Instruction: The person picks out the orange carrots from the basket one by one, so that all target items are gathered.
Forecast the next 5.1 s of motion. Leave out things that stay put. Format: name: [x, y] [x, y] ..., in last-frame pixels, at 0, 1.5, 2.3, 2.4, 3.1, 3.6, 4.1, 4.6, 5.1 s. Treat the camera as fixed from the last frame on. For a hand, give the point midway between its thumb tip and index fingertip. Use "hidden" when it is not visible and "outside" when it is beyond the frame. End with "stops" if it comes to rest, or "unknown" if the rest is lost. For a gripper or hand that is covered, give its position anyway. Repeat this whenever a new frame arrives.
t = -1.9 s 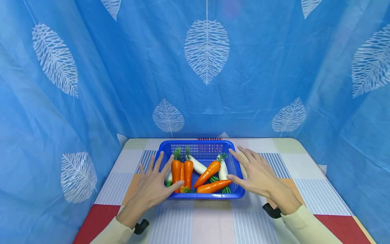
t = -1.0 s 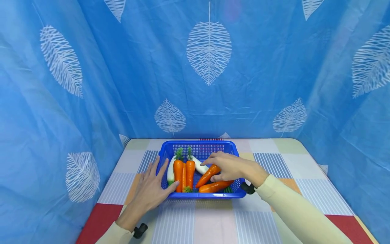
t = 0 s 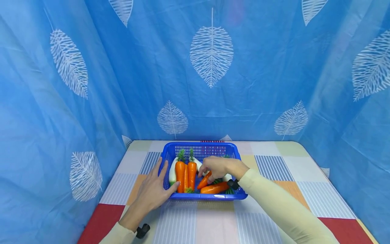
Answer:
orange carrot with green top: [206, 179] [211, 163] [227, 152] [230, 150] [249, 145] [258, 151] [264, 162] [264, 169] [255, 176]
right hand: [205, 182] [211, 167] [235, 153] [238, 151] [258, 149] [266, 155] [274, 164] [264, 166] [256, 171]

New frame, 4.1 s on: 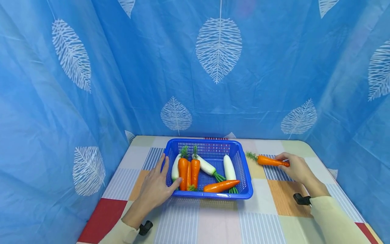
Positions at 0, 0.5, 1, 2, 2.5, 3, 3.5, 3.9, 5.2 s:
orange carrot with green top: [271, 161] [271, 169] [262, 177] [264, 180] [267, 180] stops
right hand: [280, 164] [270, 166] [261, 171] [264, 166] [259, 160] [244, 155] [226, 166] [215, 176] [213, 189]

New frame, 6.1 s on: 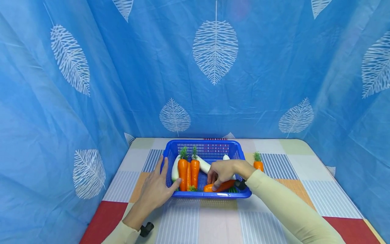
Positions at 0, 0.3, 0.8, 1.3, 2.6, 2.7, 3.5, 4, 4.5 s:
orange carrot with green top: [220, 186] [220, 183] [222, 174] [228, 163] [266, 166] [267, 168] [275, 175] [273, 178] [273, 178]
right hand: [212, 189] [213, 185] [214, 173] [221, 160] [262, 155] [265, 156] [274, 163] [273, 167] [273, 167]

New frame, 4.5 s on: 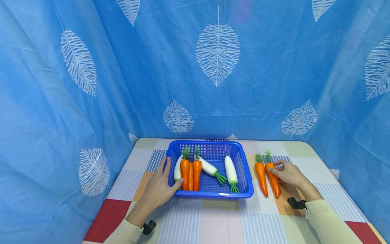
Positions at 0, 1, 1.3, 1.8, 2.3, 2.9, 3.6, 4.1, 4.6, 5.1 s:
orange carrot with green top: [274, 179] [270, 170] stops
orange carrot with green top: [197, 174] [197, 174] [197, 174] [197, 174] [197, 174] [193, 174] [204, 169] [216, 166] [227, 166] [242, 162]
right hand: [275, 168] [257, 159] [234, 160] [206, 166] [199, 168] [192, 166] [204, 158] [215, 155] [224, 155] [240, 150]

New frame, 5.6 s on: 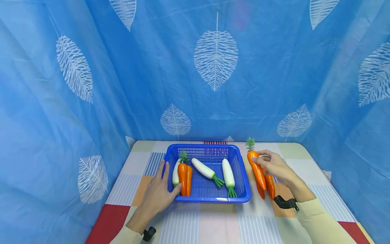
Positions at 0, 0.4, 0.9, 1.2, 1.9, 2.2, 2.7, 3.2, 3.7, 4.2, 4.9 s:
orange carrot with green top: [257, 169] [269, 173] [277, 174] [279, 175] [280, 179] [280, 180] stops
right hand: [256, 156] [269, 159] [278, 162] [281, 163] [281, 168] [281, 170] [281, 172] [283, 174] [282, 173] [283, 173] [268, 159]

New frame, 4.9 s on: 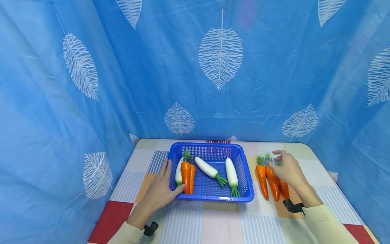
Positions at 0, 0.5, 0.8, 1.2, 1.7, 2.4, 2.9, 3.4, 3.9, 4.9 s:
orange carrot with green top: [186, 176] [186, 176] [186, 176] [186, 176] [186, 176] [185, 176] [187, 175] [198, 168] [211, 167] [240, 167]
right hand: [273, 159] [233, 156] [213, 162] [195, 168] [185, 170] [182, 170] [184, 166] [193, 159] [204, 157] [234, 156]

